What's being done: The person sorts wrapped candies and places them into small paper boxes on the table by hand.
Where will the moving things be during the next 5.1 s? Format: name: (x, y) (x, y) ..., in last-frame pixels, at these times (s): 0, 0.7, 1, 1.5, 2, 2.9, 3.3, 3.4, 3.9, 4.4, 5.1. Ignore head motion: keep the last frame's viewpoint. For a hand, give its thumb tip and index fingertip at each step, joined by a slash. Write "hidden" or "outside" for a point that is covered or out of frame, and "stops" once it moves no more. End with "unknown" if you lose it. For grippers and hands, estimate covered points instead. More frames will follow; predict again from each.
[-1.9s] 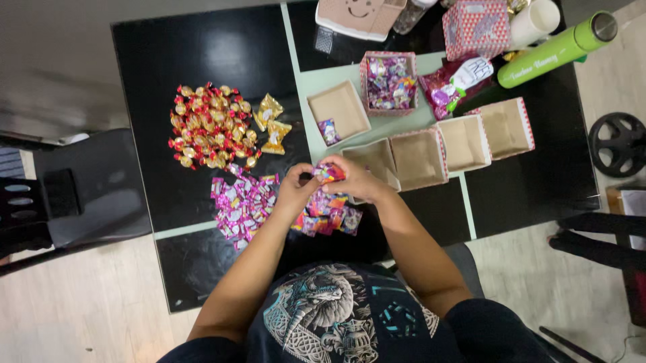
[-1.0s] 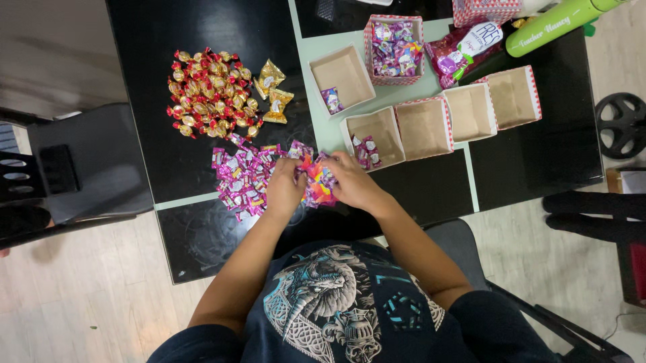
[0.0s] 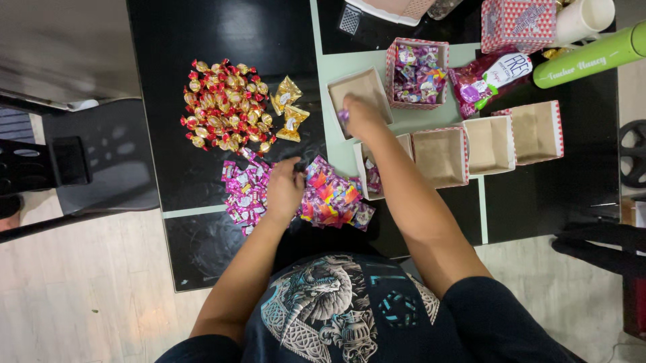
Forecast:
purple candy packet: (343, 117) (333, 182) hidden hidden hidden hidden hidden hidden hidden hidden hidden
purple wrapped candy: hidden hidden hidden hidden hidden hidden (383, 194) (399, 192) hidden hidden hidden
left hand: (300, 175)/(297, 160) (322, 188)/(319, 170) (302, 181)/(297, 163) (273, 194)/(266, 179) (260, 198)/(254, 182) (320, 184)/(320, 182) (374, 185)/(372, 185) (381, 181)/(378, 181) (338, 174)/(338, 166) (263, 196)/(253, 184) (285, 199)/(278, 182)
right hand: (350, 121)/(348, 109) (336, 186)/(331, 164) (315, 203)/(317, 167) (301, 201)/(303, 174) (290, 177)/(280, 161) (311, 209)/(306, 187) (375, 198)/(377, 187) (393, 194)/(399, 182) (362, 198)/(364, 185) (288, 213)/(282, 187) (293, 199)/(286, 185)

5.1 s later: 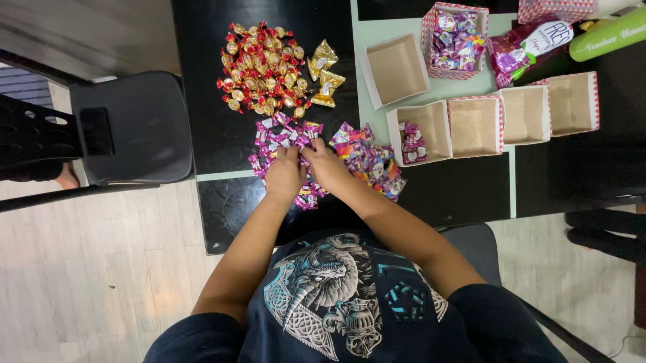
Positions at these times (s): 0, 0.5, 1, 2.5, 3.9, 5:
purple wrapped candy: hidden (328, 150) (389, 142) hidden hidden hidden
purple wrapped candy: hidden (303, 157) (342, 145) (384, 151) hidden hidden
left hand: (303, 167)/(297, 151) (306, 160)/(302, 152) (346, 150)/(345, 147) (383, 154)/(383, 156) (269, 156)/(254, 139) (290, 142)/(287, 134)
right hand: (311, 168)/(304, 154) (319, 154)/(322, 148) (376, 145)/(379, 136) (388, 170)/(393, 149) (307, 169)/(298, 132) (307, 136)/(305, 129)

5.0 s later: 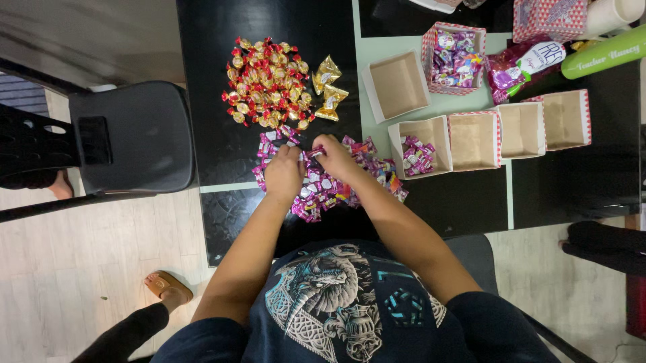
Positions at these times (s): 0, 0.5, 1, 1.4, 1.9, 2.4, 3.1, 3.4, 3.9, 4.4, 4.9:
bunch of purple wrapped candies: (313, 153) (345, 151) (412, 150) (414, 152) (408, 156) (400, 150) hidden hidden hidden hidden hidden
left hand: (301, 162)/(298, 154) (343, 156)/(338, 150) (408, 154)/(405, 146) (406, 156)/(401, 149) (396, 159)/(392, 146) (384, 157)/(381, 148) (348, 164)/(345, 154) (303, 179)/(295, 164) (313, 196)/(305, 171) (323, 181)/(322, 168) (329, 185)/(332, 166)
right hand: (317, 154)/(315, 147) (351, 150)/(348, 140) (414, 152)/(415, 142) (419, 153)/(422, 145) (414, 157)/(415, 148) (409, 157)/(406, 146) (364, 169)/(363, 154) (321, 207)/(315, 171) (322, 197)/(314, 163) (340, 172)/(336, 166) (344, 169)/(347, 165)

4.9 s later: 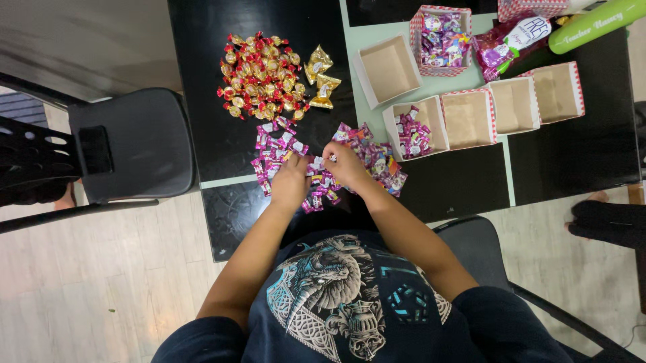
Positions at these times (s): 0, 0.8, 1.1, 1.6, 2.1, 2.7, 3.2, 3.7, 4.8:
purple wrapped candy: (331, 159) (343, 156) (353, 151) (416, 146) (403, 145) hidden hidden hidden hidden
left hand: (309, 179)/(310, 160) (309, 163)/(309, 162) (314, 158)/(312, 156) (368, 147)/(362, 152) (371, 153)/(368, 155) (319, 169)/(318, 167) (286, 188)/(266, 165) (297, 179)/(289, 166) (359, 153)/(358, 147)
right hand: (325, 163)/(327, 159) (335, 159)/(339, 156) (345, 156)/(350, 155) (404, 144)/(408, 143) (397, 151)/(398, 138) (339, 168)/(337, 154) (302, 185)/(294, 150) (306, 173)/(298, 159) (375, 147)/(372, 144)

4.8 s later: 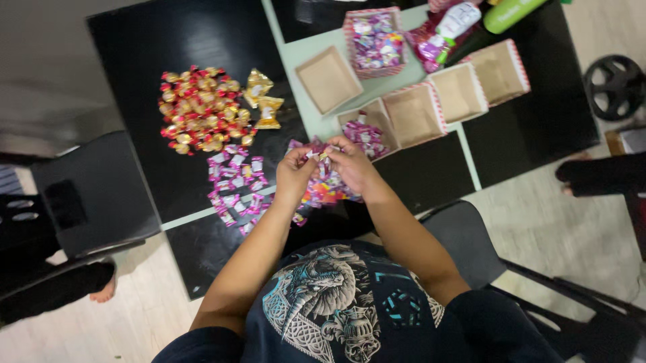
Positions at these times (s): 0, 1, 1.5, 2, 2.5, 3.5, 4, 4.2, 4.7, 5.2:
bunch of purple wrapped candies: (320, 153) (352, 143) (354, 151) hidden hidden hidden hidden hidden hidden hidden
left hand: (316, 157)/(315, 152) (326, 152)/(328, 152) (346, 156)/(346, 149) (294, 166)/(294, 156) (233, 180)/(205, 166) (237, 189)/(225, 178) (256, 195)/(243, 180) (260, 195)/(251, 175) (260, 186)/(255, 179) (258, 179)/(251, 177)
right hand: (329, 149)/(326, 147) (351, 145)/(350, 136) (361, 153)/(354, 137) (321, 167)/(316, 151) (259, 194)/(245, 164) (255, 167)/(239, 154) (274, 198)/(265, 170) (276, 203)/(263, 171) (280, 177)/(274, 173) (284, 172)/(284, 169)

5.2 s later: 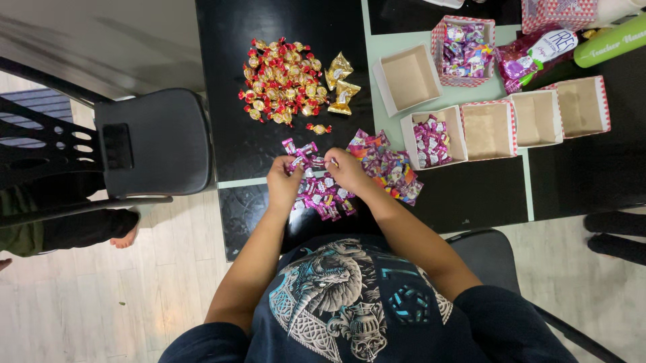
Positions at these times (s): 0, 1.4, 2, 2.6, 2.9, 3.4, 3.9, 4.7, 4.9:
purple wrapped candy: (295, 164) (377, 158) (393, 161) hidden hidden hidden hidden hidden hidden
purple wrapped candy: (321, 162) (424, 155) hidden hidden hidden hidden hidden hidden hidden
left hand: (301, 165)/(294, 162) (383, 164)/(378, 155) (397, 168)/(396, 158) (376, 162)/(376, 148) (319, 165)/(314, 156) (298, 192)/(287, 167) (308, 185)/(303, 174) (310, 191)/(311, 176) (308, 187)/(309, 178)
right hand: (326, 163)/(326, 161) (424, 158)/(425, 145) (398, 164)/(395, 156) (393, 159)/(394, 149) (340, 180)/(339, 162) (314, 204)/(301, 172) (318, 186)/(314, 177) (328, 180)/(318, 171) (323, 179)/(316, 171)

